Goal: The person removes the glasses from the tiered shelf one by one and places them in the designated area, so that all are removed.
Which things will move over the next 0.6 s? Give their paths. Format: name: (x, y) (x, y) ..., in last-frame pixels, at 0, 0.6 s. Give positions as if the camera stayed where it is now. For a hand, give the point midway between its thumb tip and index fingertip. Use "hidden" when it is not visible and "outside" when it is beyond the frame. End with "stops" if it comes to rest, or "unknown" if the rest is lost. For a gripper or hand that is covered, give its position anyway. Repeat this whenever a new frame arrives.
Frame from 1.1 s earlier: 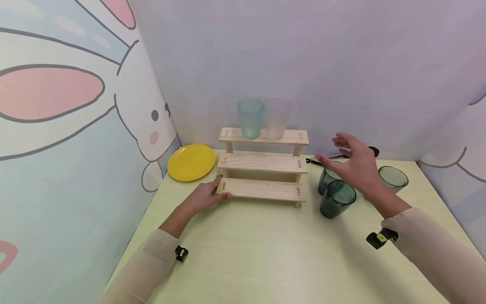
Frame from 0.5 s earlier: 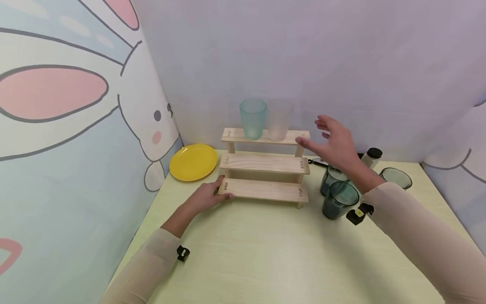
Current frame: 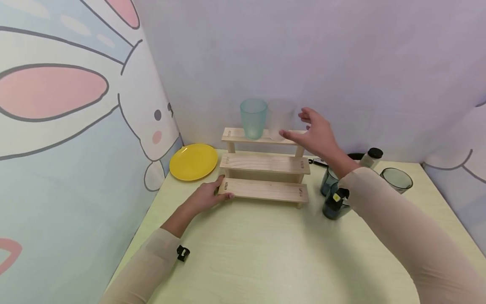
right hand: (293, 118) (282, 109)

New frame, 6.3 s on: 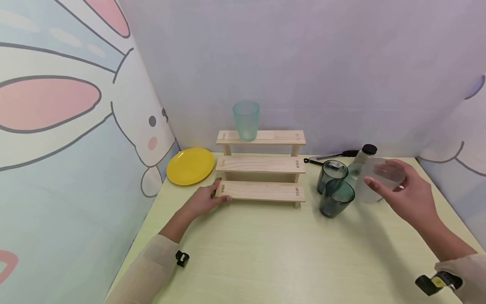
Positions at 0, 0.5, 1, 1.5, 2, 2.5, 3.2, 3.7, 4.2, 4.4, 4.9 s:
frosted white glass: (377, 180) (374, 188) (371, 195) (368, 199) (365, 203) stops
right hand: (380, 174) (377, 183) (374, 190) (372, 195) (369, 200) (370, 198) (374, 191) (364, 172) (345, 151) (336, 147) (310, 135)

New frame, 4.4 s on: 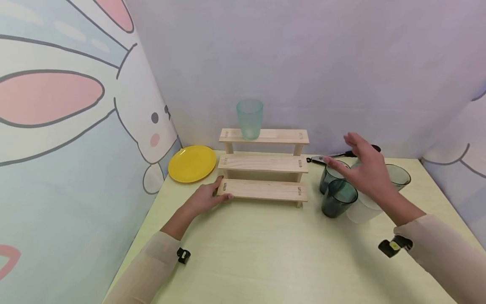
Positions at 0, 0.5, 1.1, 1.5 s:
right hand: (341, 147) (314, 134) (286, 125) (270, 118)

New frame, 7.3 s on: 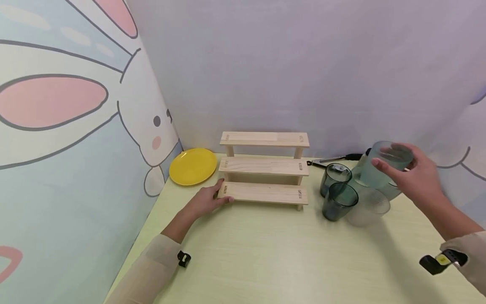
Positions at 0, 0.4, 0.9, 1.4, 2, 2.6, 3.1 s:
frosted light teal glass: (385, 165) (399, 173) (411, 177) (411, 191) (407, 202) (401, 209) (399, 211)
right hand: (387, 154) (401, 162) (414, 168) (409, 186) (410, 196) (406, 203) (402, 204)

